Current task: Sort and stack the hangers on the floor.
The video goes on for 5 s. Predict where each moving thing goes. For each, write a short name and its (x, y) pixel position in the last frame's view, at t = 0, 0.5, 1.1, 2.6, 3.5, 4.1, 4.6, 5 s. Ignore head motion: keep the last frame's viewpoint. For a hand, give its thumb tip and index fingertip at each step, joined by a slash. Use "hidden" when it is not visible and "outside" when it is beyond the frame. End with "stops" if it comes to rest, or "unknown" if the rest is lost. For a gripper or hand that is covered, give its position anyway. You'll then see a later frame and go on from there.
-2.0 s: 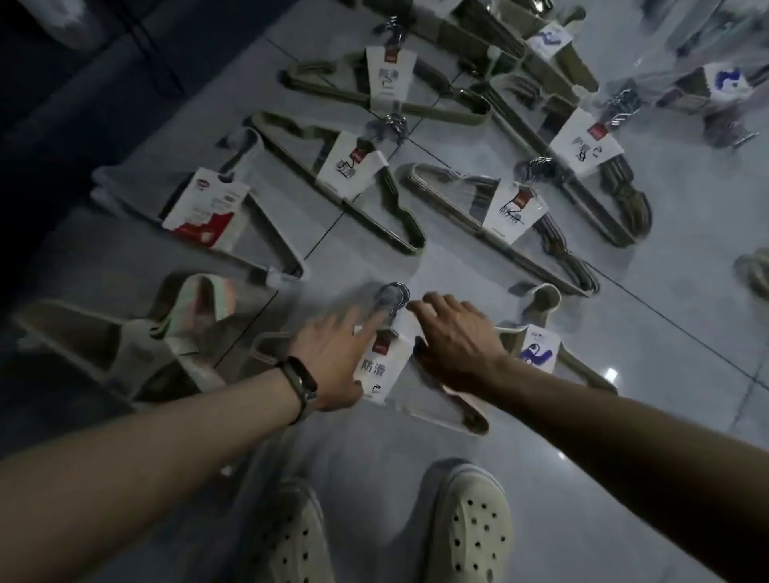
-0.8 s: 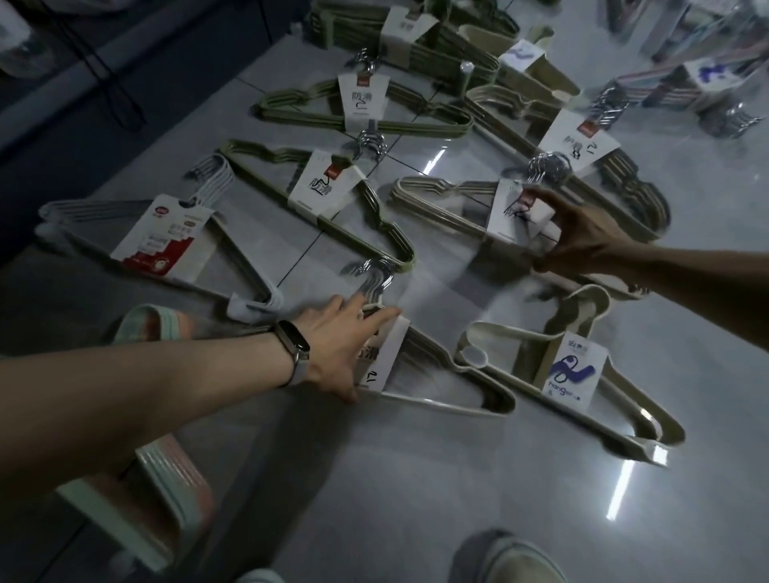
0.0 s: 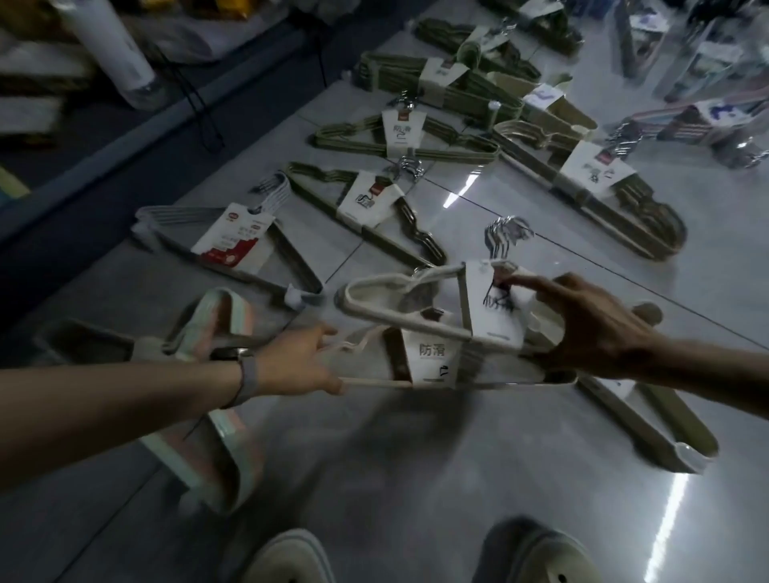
beige wire hanger bundle with scribbled label: (493, 308) (442, 345) (439, 345) (438, 346) (438, 346) (438, 346) (441, 348) (444, 343)
mint and pink plastic hanger bundle: (168, 391) (168, 391) (168, 391) (139, 392) (96, 382) (164, 331) stops
grey hanger bundle with red and white label: (231, 238) (231, 238) (231, 238) (243, 236) (228, 247) (213, 246) stops
left hand: (346, 388)/(340, 325) (332, 393)/(354, 328) (328, 378)/(346, 343) (170, 425)/(191, 348) (137, 391)/(116, 330) (347, 328)/(343, 278) (366, 392)/(392, 307) (367, 372)/(398, 299)
right hand: (531, 360)/(511, 273) (487, 390)/(445, 310) (491, 393)/(445, 311) (283, 273)/(285, 269) (268, 285)/(270, 267) (367, 293)/(362, 251) (521, 413)/(505, 311) (526, 377)/(495, 301)

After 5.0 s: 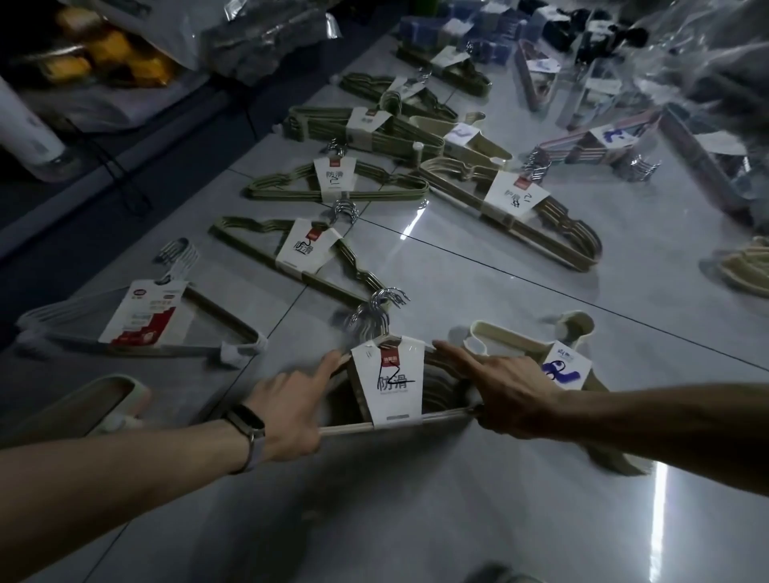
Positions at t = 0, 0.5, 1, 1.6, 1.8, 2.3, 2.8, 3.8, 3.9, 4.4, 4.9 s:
beige wire hanger bundle: (387, 397) (422, 287) (447, 235) (458, 271) (458, 288) (457, 298) (457, 298) (457, 298) (457, 298) hidden hidden
beige wire hanger bundle with scribbled label: (393, 382) (437, 269) (467, 214) (472, 249) (472, 265) (469, 280) stops
beige wide-shoulder hanger bundle: (512, 201) (512, 201) (512, 201) (512, 201) (512, 201) (512, 201) (505, 202) (496, 212) (492, 222) (481, 250) (484, 247)
left hand: (316, 426)/(341, 344) (361, 304)/(389, 225) (389, 224)/(434, 165) (413, 255)/(451, 208) (406, 272)/(448, 224) (462, 205)/(458, 191) (454, 203)/(473, 196) (422, 227)/(429, 223) (424, 232)/(424, 233) (422, 266)/(423, 264) (499, 358)/(518, 333)
right hand: (478, 404)/(435, 334) (512, 323)/(496, 233) (519, 282)/(523, 194) (535, 291)/(530, 229) (533, 314)/(531, 244) (553, 250)/(560, 237) (562, 256)/(562, 257) (616, 289)/(603, 274) (603, 305)/(594, 290) (567, 311)/(568, 302) (540, 401)/(546, 357)

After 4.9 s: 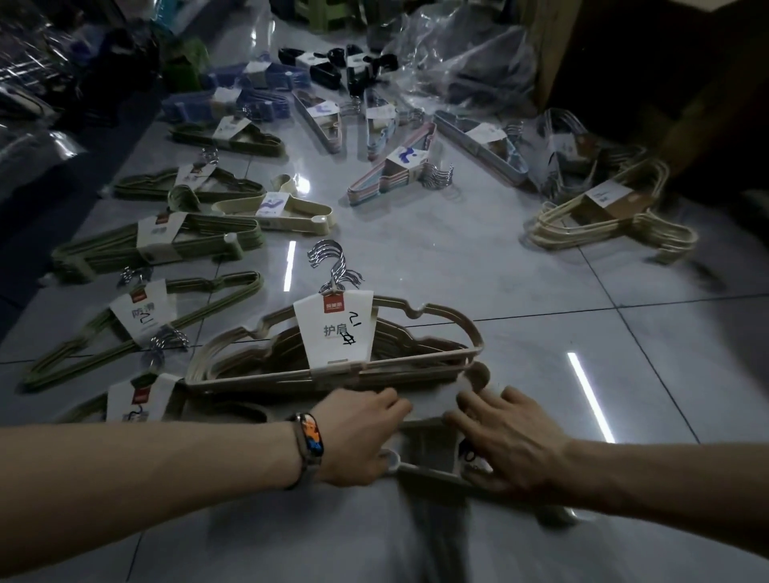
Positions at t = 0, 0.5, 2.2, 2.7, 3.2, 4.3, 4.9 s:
cream plastic hanger bundle with blue logo: (478, 457) (481, 452) hidden hidden (256, 185) (267, 191) (287, 197)
cream plastic hanger bundle with blue logo: (272, 208) (272, 208) (272, 208) (272, 208) (272, 208) (272, 208) (291, 218)
green wire hanger bundle: (138, 406) (138, 406) hidden (68, 389) (95, 266) (154, 281) (158, 296)
left hand: (402, 450)/(410, 407) (419, 465)/(432, 420) unknown
right hand: (460, 471)/(446, 412) (490, 499)/(454, 406) unknown

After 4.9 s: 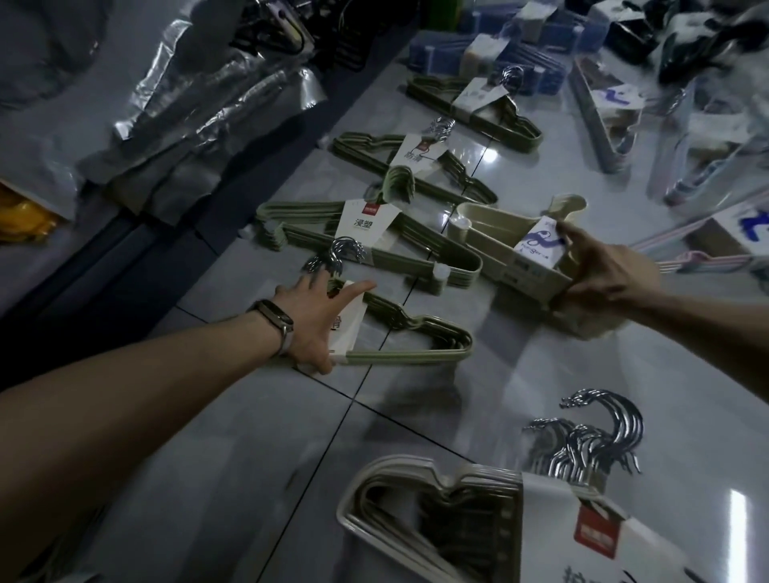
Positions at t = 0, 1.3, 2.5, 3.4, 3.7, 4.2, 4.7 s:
cream plastic hanger bundle with blue logo: (541, 245) (593, 302) stops
cream plastic hanger bundle with blue logo: (529, 273) (573, 328) stops
green wire hanger bundle: (336, 325) (331, 329) (332, 344) stops
green plastic hanger bundle: (364, 228) (366, 229) (360, 232) (349, 194) (320, 271) (327, 299) (314, 332)
green wire hanger bundle: (416, 157) (416, 157) (424, 159) (494, 65) (465, 67) (422, 144) (335, 249)
left hand: (332, 375)/(371, 276) (323, 377)/(327, 270) (394, 266)/(411, 263) (411, 241)/(420, 243) (409, 307)/(412, 297) (387, 336)/(399, 327) (294, 342)/(277, 237)
right hand: (551, 303)/(558, 222) (420, 287)/(429, 231) (476, 208)/(490, 201) (590, 137)/(580, 146) (596, 155)/(583, 175) (583, 229)/(560, 239) (495, 302)/(488, 303)

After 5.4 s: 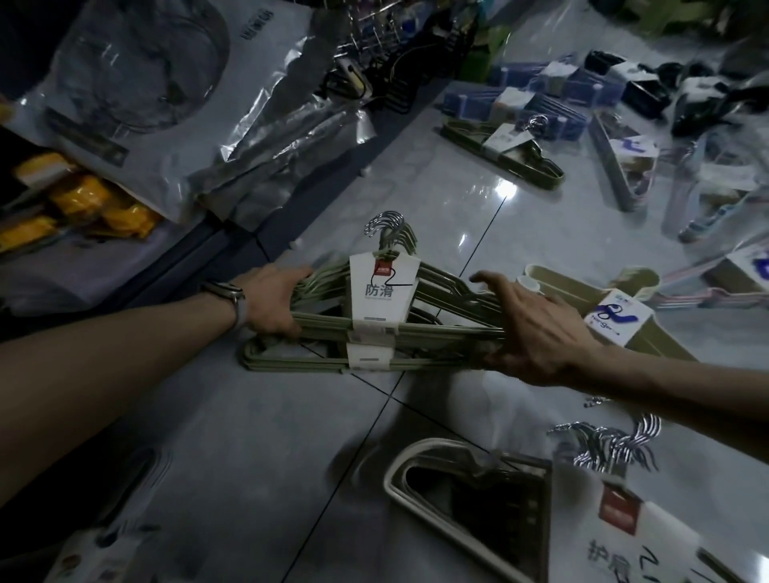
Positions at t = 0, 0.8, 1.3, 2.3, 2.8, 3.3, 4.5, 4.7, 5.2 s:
cream plastic hanger bundle with blue logo: (616, 317) (616, 317) (616, 317) (618, 318) (598, 317) (506, 267) hidden hidden hidden
cream plastic hanger bundle with blue logo: (601, 339) (601, 339) (601, 339) (601, 346) (580, 340) (492, 292) hidden hidden hidden
green wire hanger bundle: (371, 351) (363, 354) (368, 357) (404, 321) (404, 321) (404, 321) hidden hidden hidden
green wire hanger bundle: (370, 364) (363, 367) (368, 368) (390, 348) (390, 348) (390, 348) hidden hidden hidden
green plastic hanger bundle: (376, 325) (361, 338) (365, 333) (398, 304) (398, 304) (398, 304) hidden hidden hidden
green wire hanger bundle: (382, 292) (362, 314) (364, 306) (376, 281) (376, 281) (376, 281) hidden hidden hidden
left hand: (303, 337)/(312, 290) (281, 368)/(286, 326) (280, 352)/(292, 310) (617, 341)/(626, 290) (569, 337)/(628, 279) (483, 296)/(523, 240) outside outside outside
right hand: (473, 355)/(475, 276) (458, 358)/(453, 303) (460, 342)/(464, 304) (680, 382)/(707, 350) (655, 397)/(663, 350) (552, 324)/(560, 290) outside outside outside

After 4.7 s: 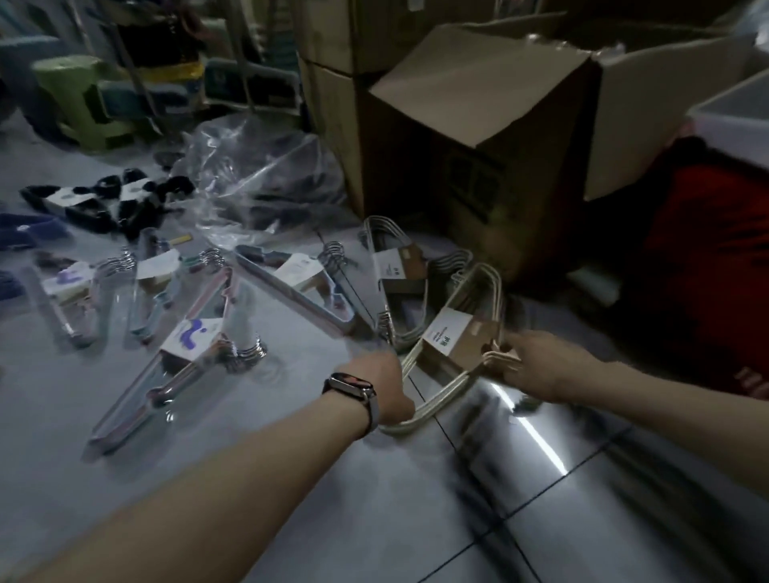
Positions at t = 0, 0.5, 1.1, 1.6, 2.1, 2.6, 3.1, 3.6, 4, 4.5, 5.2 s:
cream hanger bundle with brown label: (457, 339) (459, 351) (515, 415) (515, 415) (515, 415) (515, 415) (515, 415) (495, 370) (476, 365) (476, 365) hidden
grey hanger bundle with brown label: (399, 267) (401, 266) (398, 277) (413, 289) (448, 296) (511, 388) (501, 385) (480, 334) (478, 328) (478, 328) hidden
pink and blue hanger bundle with blue logo: (191, 339) (191, 339) (191, 339) (191, 339) (191, 339) (191, 339) (191, 339) (191, 339) (191, 339) (191, 339) (209, 339)
left hand: (406, 402)/(388, 377) (435, 416)/(404, 369) (410, 429)/(389, 379) (392, 311)/(402, 326) (458, 321)/(446, 343) (497, 424)/(486, 425) (484, 426)/(492, 424) (487, 380)/(481, 386) (408, 334)/(397, 340) (224, 321)/(214, 327) (209, 372)/(182, 310)
right hand: (491, 374)/(496, 353) (408, 310)/(419, 297) (397, 361)/(415, 348) (413, 372)/(425, 367) (475, 465)/(501, 457) (514, 582)/(541, 580) outside/(514, 553) (501, 472)/(520, 418) (405, 346)/(414, 324) (307, 283)/(321, 273) (276, 287)/(293, 245)

